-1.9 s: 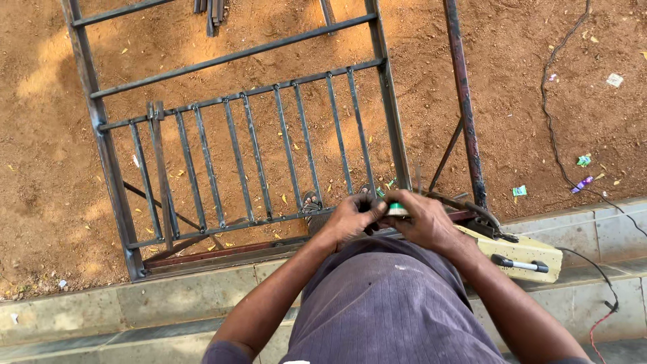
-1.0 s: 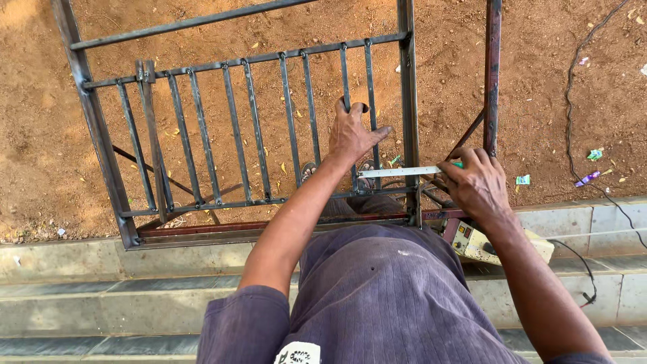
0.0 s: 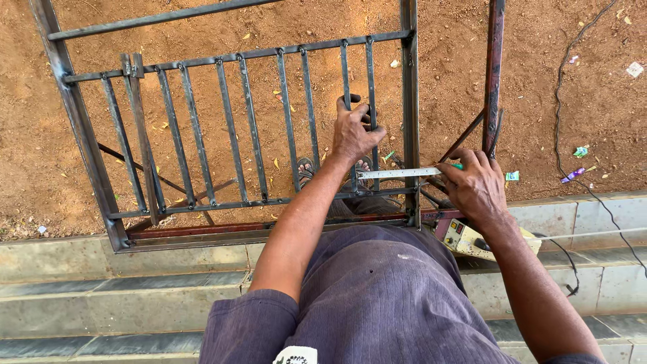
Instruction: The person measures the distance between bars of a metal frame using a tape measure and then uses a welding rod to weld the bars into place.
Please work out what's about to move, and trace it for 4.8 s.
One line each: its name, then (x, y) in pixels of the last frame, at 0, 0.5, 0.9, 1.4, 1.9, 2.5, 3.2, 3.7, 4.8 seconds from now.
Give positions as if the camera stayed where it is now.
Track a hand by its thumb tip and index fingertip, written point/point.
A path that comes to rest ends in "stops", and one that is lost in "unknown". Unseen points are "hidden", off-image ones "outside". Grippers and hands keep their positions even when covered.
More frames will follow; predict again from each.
green and white tape measure: (456, 170) (498, 88) (463, 54) (458, 58) (392, 196) (313, 207) (313, 207) (313, 207) (362, 238)
left hand: (383, 127)/(370, 112) (384, 128)/(375, 114) (385, 133)/(375, 119) (385, 131)/(377, 121) (380, 134)/(366, 117) (377, 132)/(367, 125) (377, 129)/(365, 117) (374, 130)/(363, 116) (375, 125)/(326, 90)
right hand: (441, 179)/(439, 171) (468, 96)/(476, 91) (436, 64)/(442, 58) (430, 64)/(435, 58) (381, 205)/(384, 187) (308, 204)/(315, 188) (333, 210)/(350, 194) (357, 209)/(365, 204) (341, 238)/(360, 221)

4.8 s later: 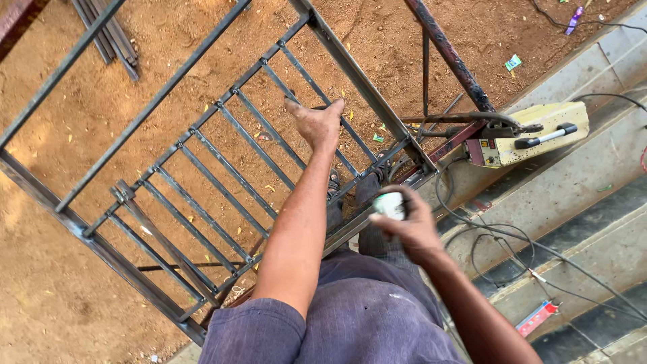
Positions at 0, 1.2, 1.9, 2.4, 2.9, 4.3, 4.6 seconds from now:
green and white tape measure: (389, 206) (470, 157) (467, 70) (464, 68) (475, 74) hidden hidden
electrode holder with welding rod: (508, 130) (508, 130) (508, 130) (508, 130) (508, 130) (509, 133) (515, 190)
right hand: (373, 219)/(381, 193) (483, 194)/(464, 189) (456, 92)/(456, 85) (453, 90)/(450, 82) (460, 96)/(458, 88) (497, 92)/(511, 120) (490, 177)/(544, 169)

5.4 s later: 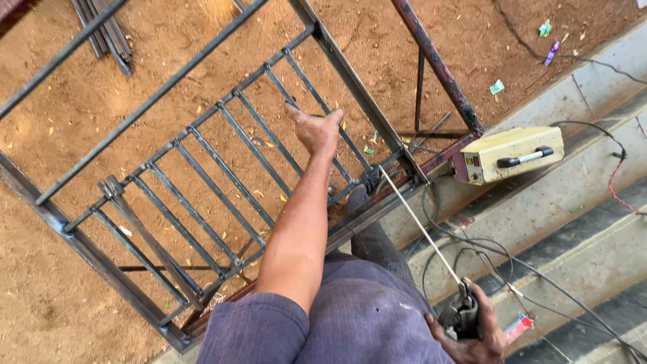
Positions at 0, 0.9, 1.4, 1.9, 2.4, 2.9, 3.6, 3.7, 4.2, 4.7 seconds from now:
electrode holder with welding rod: (464, 313) (459, 314) (460, 315) (475, 322) (491, 329) (525, 342) (537, 363) outside outside outside
left hand: (337, 115)/(281, 108) (338, 108)/(288, 102) (340, 113)/(285, 107) (351, 114)/(292, 108) (363, 110)/(302, 107) (375, 122)/(315, 116) (392, 139)/(327, 130) (396, 148)/(335, 136) (416, 152)/(355, 144) (450, 164)/(385, 160)
right hand: (429, 317)/(473, 286) (426, 321)/(464, 280) (427, 317)/(469, 284) (441, 323)/(485, 290) (457, 333)/(496, 296) (484, 347)/(534, 311) outside/(552, 334) outside/(552, 333) outside/(603, 358) outside

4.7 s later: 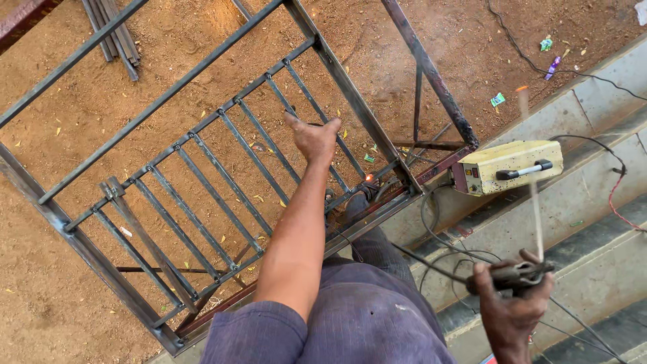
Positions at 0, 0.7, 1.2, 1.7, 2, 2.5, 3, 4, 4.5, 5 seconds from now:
green and white tape measure: hidden hidden (342, 175) (308, 198) (292, 249) (297, 230) (271, 204) (291, 180) (278, 192) (249, 263)
electrode holder with welding rod: (514, 276) (511, 100) (500, 125) (483, 133) stops
left hand: (336, 119)/(281, 115) (362, 46)/(294, 37) (362, 76)/(303, 67) (325, 201)/(306, 180) (303, 253)/(299, 221) (307, 232)/(301, 202) (280, 195)/(274, 193) (303, 172)/(294, 173) (295, 179)/(269, 169) (263, 244)/(247, 243)
right hand: (481, 268)/(522, 259) (497, 72)/(530, 61) (502, 126)/(546, 118) (374, 192)/(371, 185) (315, 205)/(300, 214) (309, 208)/(309, 206) (395, 146)/(396, 135) (437, 188)/(445, 185) (420, 183)/(429, 179) (357, 162)/(351, 152)

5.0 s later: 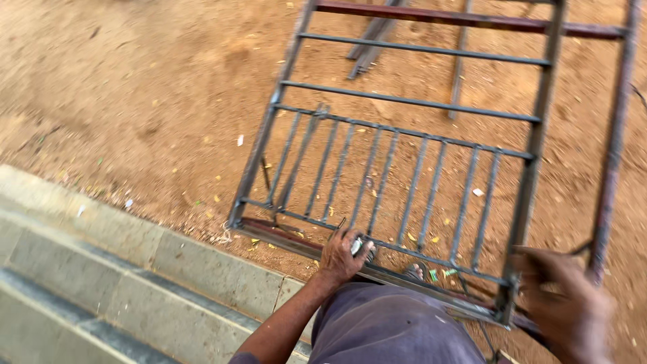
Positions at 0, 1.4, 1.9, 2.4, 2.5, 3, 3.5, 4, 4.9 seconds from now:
green and white tape measure: (357, 246) (324, 211) (377, 235) (362, 257) (361, 259) (368, 271) (351, 295) (352, 274) (226, 195)
forked steel bending bar: (300, 159) (354, 197) (502, 303) (510, 336) (516, 322) (555, 275) (554, 269) (570, 267) (365, 265)
left hand: (370, 245)/(360, 235) (338, 225)/(334, 219) (384, 246)/(374, 243) (365, 266)/(356, 261) (363, 268)/(354, 264) (372, 272)/(362, 267) (352, 295)/(337, 296) (347, 272)/(334, 276) (256, 209)/(250, 202)
right hand: (524, 260)/(528, 252) (406, 254)/(416, 241) (484, 294)/(479, 291) (514, 329)/(516, 329) (523, 315)/(526, 315) (568, 271)/(579, 273) (555, 263)/(570, 261) (566, 261)/(573, 264) (335, 243)/(349, 228)

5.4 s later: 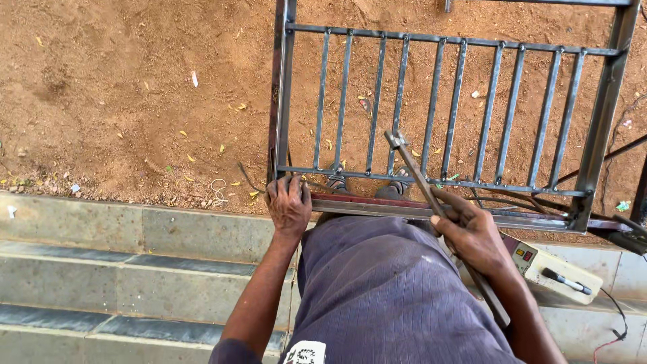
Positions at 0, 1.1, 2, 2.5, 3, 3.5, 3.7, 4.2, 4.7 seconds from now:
forked steel bending bar: (447, 227) (449, 219) (433, 221) (459, 182) (462, 161) (471, 156) (462, 156) (425, 137) (408, 129)
left hand: (305, 187)/(298, 176) (339, 179)/(329, 167) (325, 167)/(317, 150) (328, 168)/(317, 150) (329, 173)/(319, 162) (330, 173)/(321, 164) (327, 163)/(319, 158) stops
right hand: (433, 221)/(436, 191) (440, 212)/(445, 188) (422, 214)/(426, 185) (486, 213)/(466, 198) (515, 180)/(495, 207) (541, 162)/(522, 199) (534, 167)/(514, 196) (499, 126)/(478, 167) (463, 107)/(438, 147)

